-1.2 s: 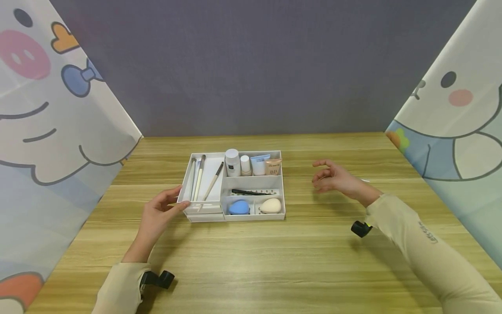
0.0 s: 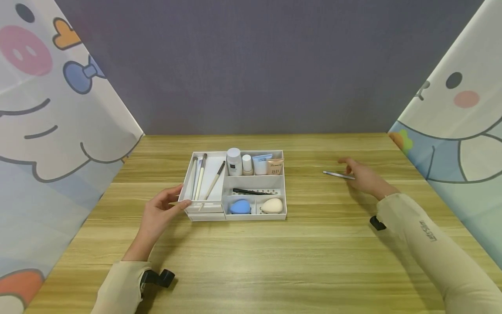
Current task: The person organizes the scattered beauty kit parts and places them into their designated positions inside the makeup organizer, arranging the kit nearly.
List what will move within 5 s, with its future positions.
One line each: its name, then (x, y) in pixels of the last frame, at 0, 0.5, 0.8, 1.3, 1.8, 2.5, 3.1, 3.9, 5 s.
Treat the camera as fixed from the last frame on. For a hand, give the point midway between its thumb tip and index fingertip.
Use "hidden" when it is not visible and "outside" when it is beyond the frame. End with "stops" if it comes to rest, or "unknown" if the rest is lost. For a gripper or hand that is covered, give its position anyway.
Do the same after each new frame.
slim white makeup brush: (347, 176) (346, 177) (347, 178) (347, 180) (347, 186) (336, 187) (326, 185) (312, 181) (279, 175)
right hand: (346, 172) (347, 176) (345, 179) (344, 180) (344, 185) (336, 183) (327, 181) (314, 177) (278, 170)

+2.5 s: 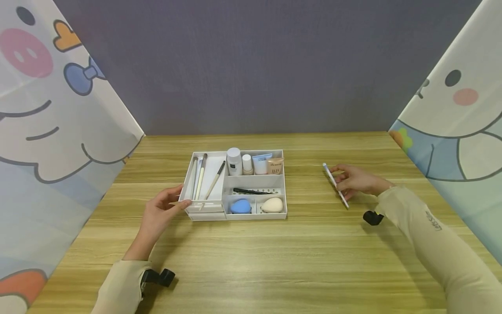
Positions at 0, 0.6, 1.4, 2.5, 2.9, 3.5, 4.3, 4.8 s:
slim white makeup brush: (336, 186) (325, 184) (312, 180) (279, 174) (260, 172) (235, 165) (209, 163) (205, 170)
right hand: (336, 182) (327, 180) (313, 176) (278, 170) (259, 167) (233, 159) (205, 161) (201, 171)

